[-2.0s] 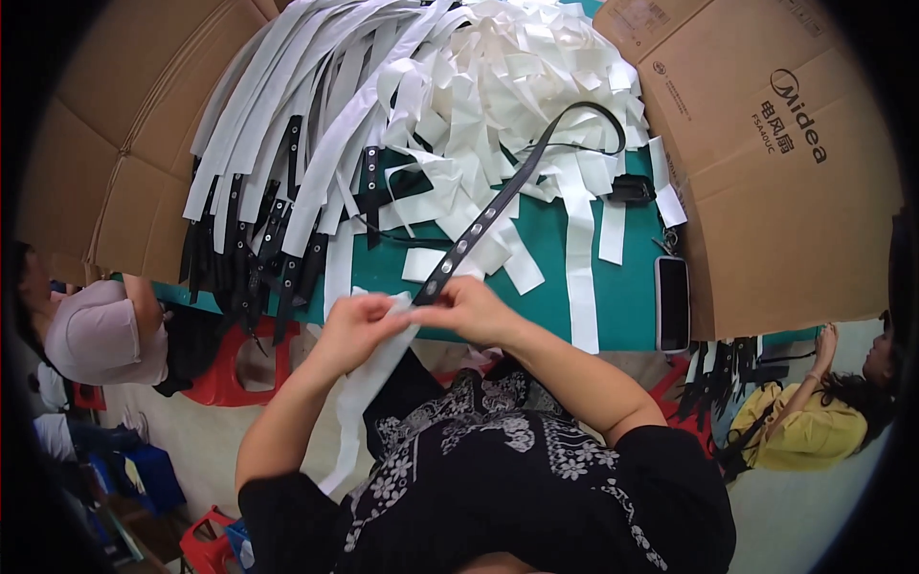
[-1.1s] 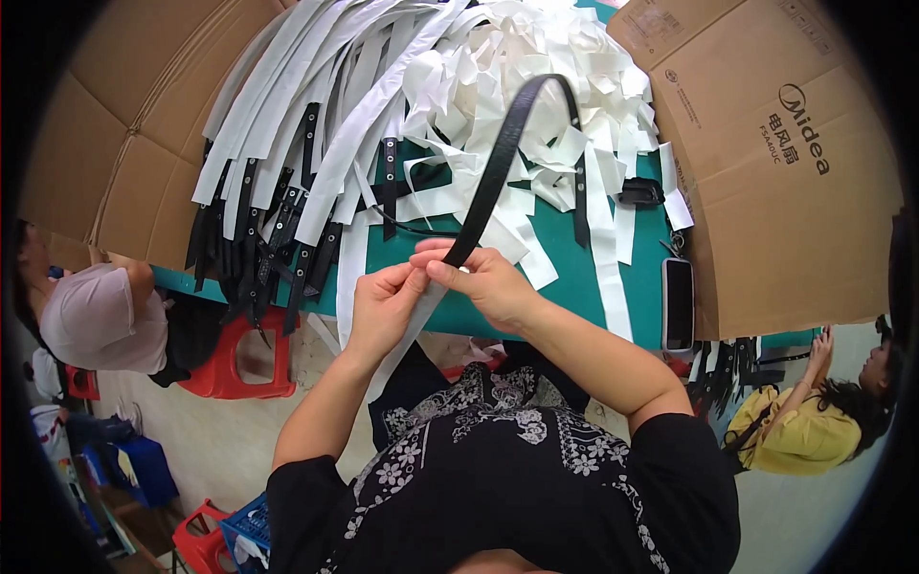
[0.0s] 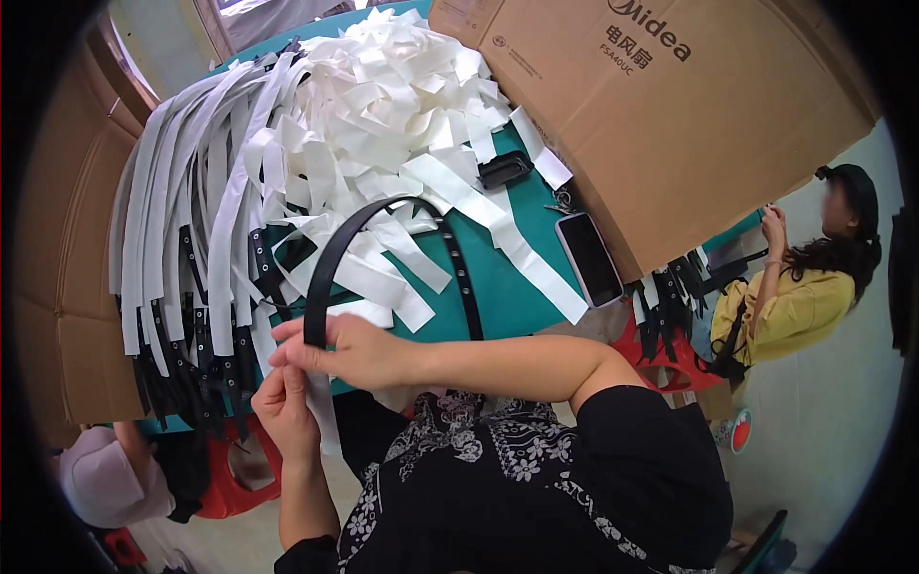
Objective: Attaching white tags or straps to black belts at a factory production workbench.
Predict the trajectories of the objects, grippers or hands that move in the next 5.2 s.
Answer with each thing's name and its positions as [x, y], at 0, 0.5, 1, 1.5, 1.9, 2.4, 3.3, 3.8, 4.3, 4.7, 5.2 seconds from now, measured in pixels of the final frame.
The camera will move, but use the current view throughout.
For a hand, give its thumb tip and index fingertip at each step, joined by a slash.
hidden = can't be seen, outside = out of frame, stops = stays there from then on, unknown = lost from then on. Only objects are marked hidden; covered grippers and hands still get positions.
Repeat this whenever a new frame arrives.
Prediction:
black belt with eyelets: [370, 210] [302, 228] [284, 305] [257, 315] [185, 357] [216, 372] [199, 298] hidden hidden hidden hidden
white fabric sleeve: [323, 409] [328, 394] [316, 397] [295, 416] [254, 431] [259, 422] [218, 327] [123, 232] hidden hidden hidden
black belt with eyelets: hidden hidden hidden hidden hidden hidden hidden hidden [276, 242] [249, 168] [453, 97]
left hand: [291, 368]/[307, 360] [291, 369]/[310, 357] [282, 396]/[292, 384] [259, 403]/[264, 387] [209, 409]/[215, 392] [224, 416]/[232, 407] [277, 477]/[267, 456] [101, 218]/[98, 212] [275, 264]/[267, 257] [273, 81]/[260, 83] [320, 385]/[318, 373]
right hand: [290, 330]/[279, 334] [297, 278]/[279, 287] [274, 272]/[251, 295] [240, 334]/[230, 332] [192, 393]/[183, 379] [211, 392]/[203, 385] [173, 211]/[189, 206] [179, 111]/[181, 112] [382, 194]/[379, 193] [263, 175]/[269, 176] [459, 86]/[453, 96]

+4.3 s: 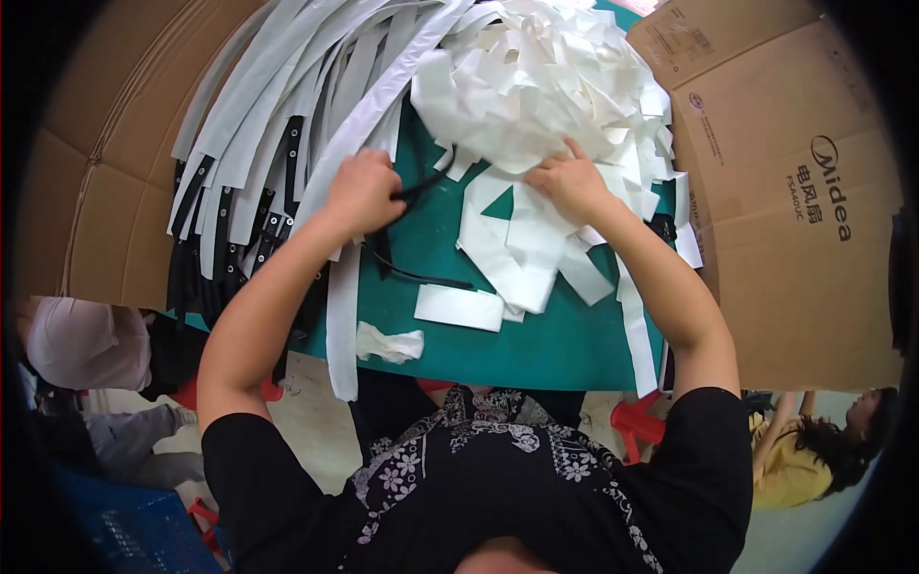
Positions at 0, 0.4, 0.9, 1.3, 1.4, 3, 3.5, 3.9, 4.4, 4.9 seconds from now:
black belt with eyelets: [419, 187] [457, 101] [649, 137] [648, 149] [648, 149] [602, 153] [677, 260] [675, 263] [622, 244] [584, 265]
white fabric sleeve: hidden hidden hidden hidden hidden hidden [437, 437] [448, 442] [448, 433] [404, 421]
left hand: [397, 204]/[390, 192] [526, 22]/[496, 9] [390, 352]/[396, 340] [396, 350]/[394, 341] [409, 329]/[405, 318] unknown
right hand: [538, 189]/[535, 185] [448, 111]/[447, 113] [655, 127]/[643, 132] [581, 147]/[585, 138] [484, 174]/[484, 163] [582, 242]/[569, 233] [586, 376]/[600, 367] [573, 381]/[591, 368] [505, 377]/[493, 348] [472, 358]/[456, 336]

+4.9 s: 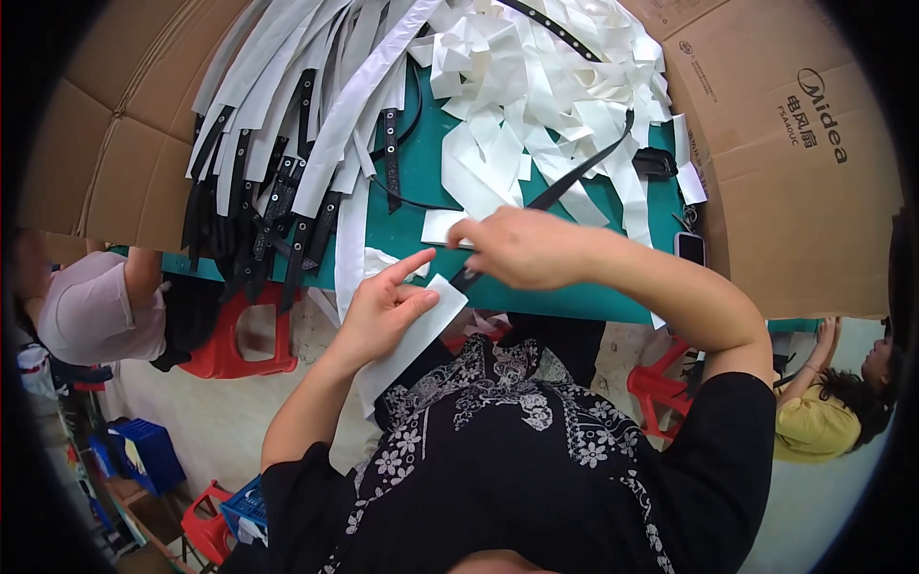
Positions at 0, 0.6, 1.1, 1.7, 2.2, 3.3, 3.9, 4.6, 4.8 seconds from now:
black belt with eyelets: [582, 172] [541, 178] [457, 243] [447, 265] [437, 261] [481, 222] [445, 237] [399, 272] [317, 121]
white fabric sleeve: [409, 342] [409, 325] [395, 322] [387, 326] [400, 320] [404, 303] [396, 302] [412, 287] [332, 132]
left hand: [434, 301]/[428, 255] [420, 295]/[404, 246] [400, 305]/[388, 261] [386, 311]/[376, 268] [401, 300]/[401, 274] [404, 272]/[404, 236] [401, 273]/[397, 270] [362, 387]/[367, 353] [247, 329]/[243, 317]
right hand: [477, 268]/[460, 247] [453, 265]/[430, 238] [462, 239]/[420, 213] [478, 248]/[482, 235] [455, 255]/[468, 237] [444, 265]/[454, 245] [476, 217]/[487, 201] [435, 172]/[443, 171] outside

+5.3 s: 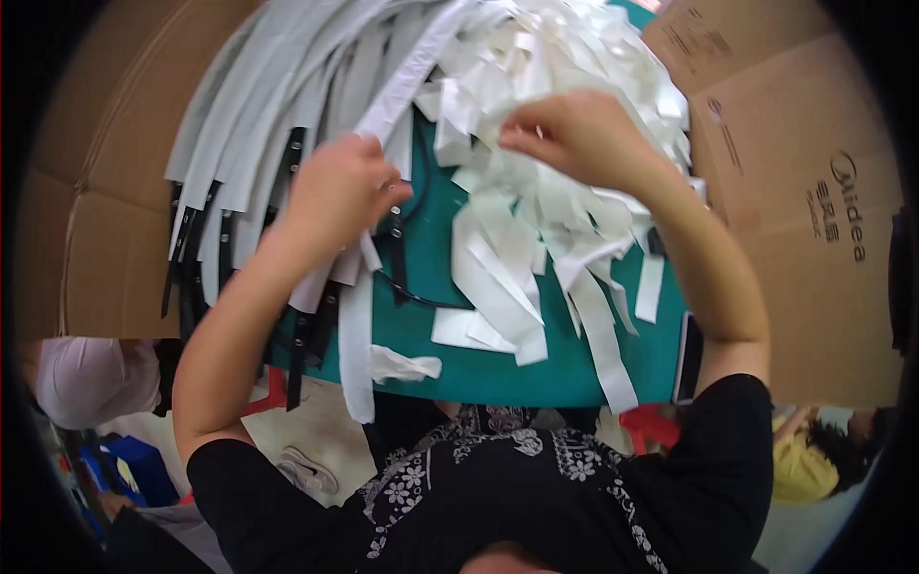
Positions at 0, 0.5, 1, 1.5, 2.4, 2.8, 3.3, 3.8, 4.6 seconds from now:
black belt with eyelets: [422, 187] [450, 162] [470, 249] [387, 227] [606, 209] [607, 363] [613, 360] [591, 332] [533, 350]
white fabric sleeve: hidden hidden [594, 306] [309, 476] [369, 456] [423, 450] [436, 457] [436, 445] [399, 496]
left hand: [379, 186]/[370, 170] [440, 184]/[425, 178] [520, 430]/[530, 427] unknown
right hand: [512, 131]/[516, 123] [566, 321]/[577, 310] [593, 337]/[599, 357] [407, 227]/[413, 211] [532, 290]/[536, 283] [522, 425]/[524, 414] [525, 435]/[547, 425] [500, 423]/[502, 399] [462, 428]/[438, 413]

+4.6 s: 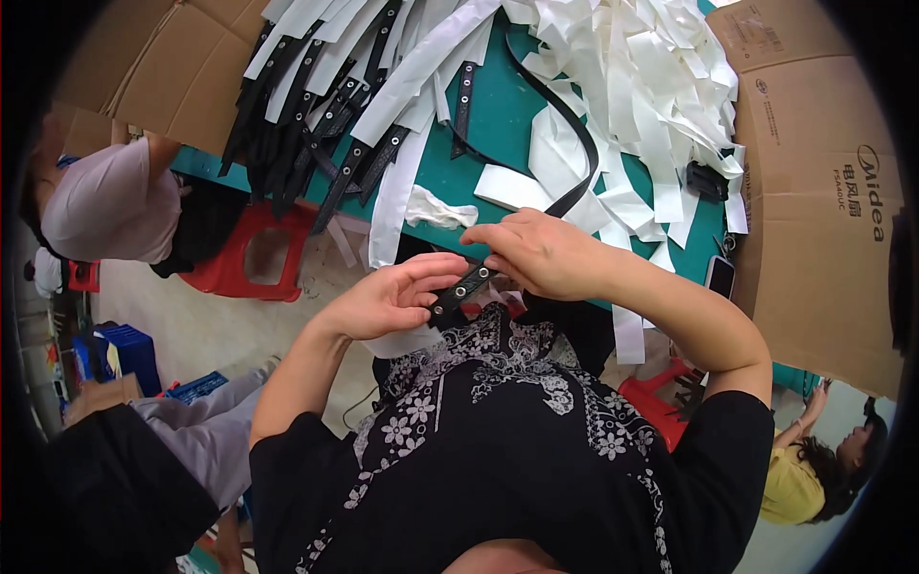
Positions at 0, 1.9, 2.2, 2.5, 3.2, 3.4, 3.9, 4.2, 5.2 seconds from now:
black belt with eyelets: [586, 151] [662, 135] [663, 109] [606, 108] [602, 147] [592, 149] [574, 135] [634, 138] [650, 117]
white fabric sleeve: hidden [608, 186] [565, 195] [483, 191] [491, 270] [485, 276] [394, 298] [409, 309] [417, 305]
left hand: [430, 319]/[459, 258] [568, 188]/[590, 184] [543, 225]/[548, 193] [411, 294]/[404, 283] [487, 175]/[450, 119] [451, 155]/[458, 149] [426, 253]/[419, 242] [442, 283]/[432, 274] [454, 288]/[434, 282]
right hand: [493, 265]/[473, 240] [664, 162]/[646, 187] [609, 140]/[600, 135] [558, 85]/[560, 84] [478, 235]/[475, 212] [471, 252]/[470, 223] [581, 215]/[571, 204] [605, 227]/[613, 214] [580, 252]/[599, 237]

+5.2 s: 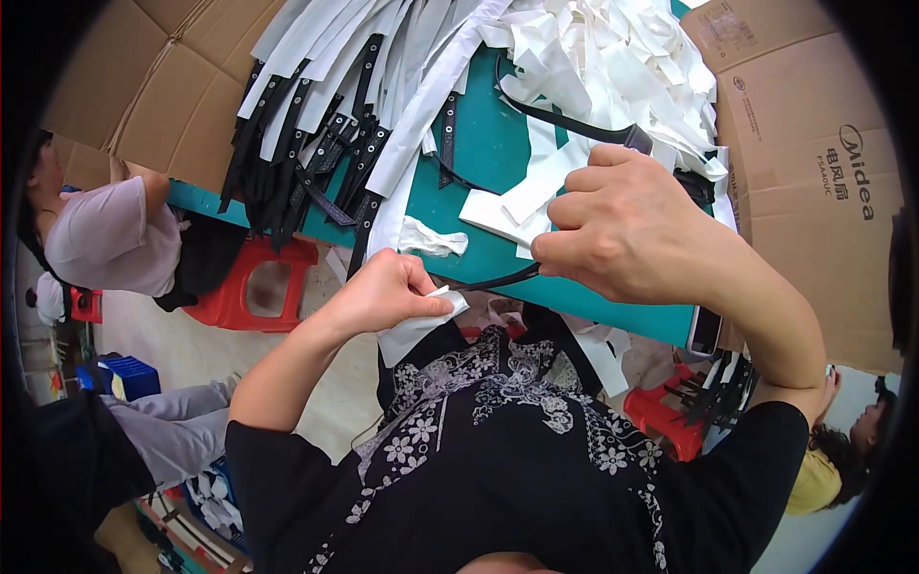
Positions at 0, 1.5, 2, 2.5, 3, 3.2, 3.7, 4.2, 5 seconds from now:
black belt with eyelets: [610, 136] [530, 170] [525, 176] [520, 170] [469, 239] [458, 226] [460, 227] [478, 224] [507, 194]
white fabric sleeve: [414, 330] [392, 327] [413, 305] [397, 307] [389, 299] [380, 305] [380, 297] [395, 271] [403, 271]
left hand: [447, 312]/[428, 307] [408, 289]/[420, 276] [415, 287]/[418, 289] [387, 288]/[386, 293] [378, 280]/[379, 286] [358, 270]/[358, 278] [381, 250]/[385, 255] [384, 238]/[385, 253] [385, 241]/[386, 252]
right hand: [562, 270]/[578, 255] [460, 285]/[465, 272] [461, 284]/[457, 264] [476, 267]/[493, 250] [458, 264]/[487, 245] [463, 231]/[487, 205] [405, 274]/[443, 245] [408, 266]/[449, 252] [453, 253]/[457, 232]

